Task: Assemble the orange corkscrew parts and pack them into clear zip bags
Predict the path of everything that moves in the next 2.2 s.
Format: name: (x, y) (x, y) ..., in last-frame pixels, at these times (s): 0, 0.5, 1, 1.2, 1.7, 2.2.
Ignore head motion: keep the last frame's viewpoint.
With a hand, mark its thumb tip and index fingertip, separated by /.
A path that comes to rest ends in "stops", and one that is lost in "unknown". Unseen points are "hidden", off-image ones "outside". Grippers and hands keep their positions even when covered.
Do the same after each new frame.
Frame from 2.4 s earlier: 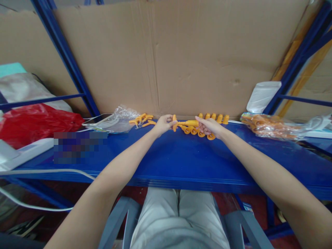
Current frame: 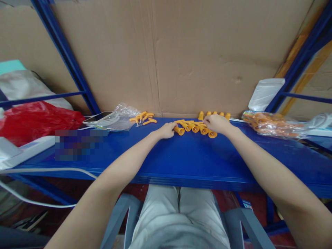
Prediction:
orange corkscrew: (178, 129) (179, 129) (183, 129) (184, 129) (186, 129) (190, 128)
orange corkscrew: (186, 126) (186, 126) (187, 126) (188, 126) (190, 125) (194, 125)
left hand: (172, 132)/(178, 130) (173, 131)/(178, 130) (181, 131)/(183, 125) (182, 131)/(184, 125) (183, 132)/(185, 125) (189, 129)/(191, 125)
right hand: (204, 121)/(205, 124) (203, 127)/(198, 125) (196, 125)/(192, 123) (192, 128)/(186, 123) (195, 130)/(188, 129) (199, 125)/(194, 124)

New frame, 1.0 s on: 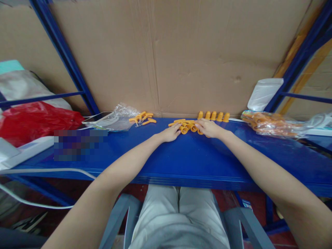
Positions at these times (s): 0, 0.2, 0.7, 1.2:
orange corkscrew: (182, 129) (184, 129) (185, 129) (189, 128)
orange corkscrew: (199, 129) (200, 129) (203, 129) (206, 129)
left hand: (181, 131)/(183, 125) (181, 131)/(183, 125) (182, 132)/(184, 125) (188, 129)/(191, 125)
right hand: (195, 124)/(192, 123) (191, 128)/(186, 123) (194, 130)/(187, 129) (198, 125)/(193, 124)

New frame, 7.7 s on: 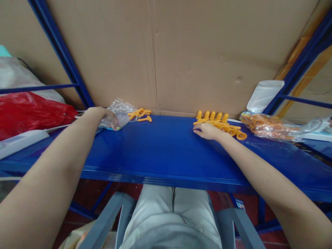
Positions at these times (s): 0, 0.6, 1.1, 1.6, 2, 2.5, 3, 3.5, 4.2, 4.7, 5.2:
clear zip bag with colorful header: hidden (114, 116) (115, 102) (132, 94) (153, 84) (165, 128) (167, 125) (168, 125) (169, 125) (168, 123) (168, 122)
right hand: (194, 131)/(192, 131) (194, 131)/(192, 132) (193, 131)/(192, 132) (193, 131)/(192, 132) (194, 129)/(191, 128) (195, 129)/(192, 126) (189, 129)/(188, 131) (190, 131)/(186, 131) (187, 132)/(181, 128) (188, 134)/(180, 128) (188, 135)/(183, 130)

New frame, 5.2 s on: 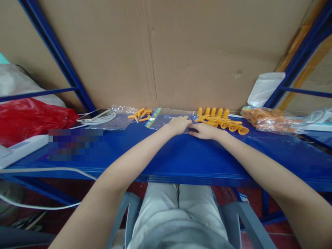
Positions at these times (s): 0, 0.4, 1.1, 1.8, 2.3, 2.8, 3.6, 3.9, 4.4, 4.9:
orange corkscrew: (204, 122) (205, 120) (202, 110) (193, 123) (192, 127) (192, 127) (169, 126) (175, 128) (170, 128) (167, 128)
left hand: (185, 125)/(189, 125) (182, 124)/(186, 124) (182, 125)/(186, 127) (184, 124)/(188, 125) (185, 125)/(190, 126) (187, 125)/(191, 127) (186, 123)/(190, 123) (181, 121)/(183, 117) (164, 121)/(166, 122) (160, 117)/(164, 124)
right hand: (190, 132)/(184, 128) (203, 120)/(205, 119) (205, 110)/(203, 106) (190, 125)/(189, 123) (186, 131)/(184, 128) (190, 132)/(191, 130) (185, 134)/(183, 132) (183, 133)/(179, 128) (177, 128)/(177, 130) (175, 128)/(172, 128)

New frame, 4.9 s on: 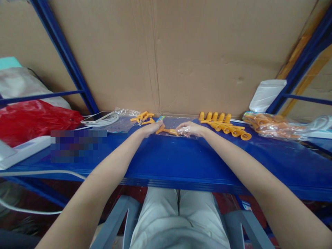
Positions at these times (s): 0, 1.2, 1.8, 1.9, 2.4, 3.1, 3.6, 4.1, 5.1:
orange corkscrew: (215, 126) (215, 126) (215, 126) (215, 126) (215, 126) (213, 124) (211, 124) (209, 118) (185, 130)
right hand: (177, 131)/(174, 131) (177, 132)/(172, 129) (177, 135)/(172, 132) (178, 135)/(173, 132) (179, 138)/(172, 136) (209, 123)/(206, 123) (212, 125)/(210, 121) (213, 117)/(212, 115) (188, 130)/(192, 126)

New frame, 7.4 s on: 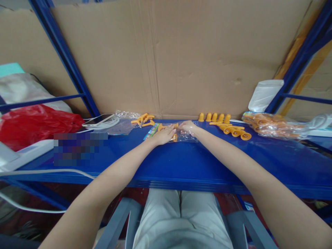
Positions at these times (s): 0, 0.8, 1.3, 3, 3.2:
orange corkscrew: (224, 128) (224, 128) (224, 128) (209, 129) (205, 131)
right hand: (178, 129)/(178, 129) (177, 129)/(176, 128) (179, 128)/(178, 128) (211, 125)/(202, 127) (208, 128)/(202, 127)

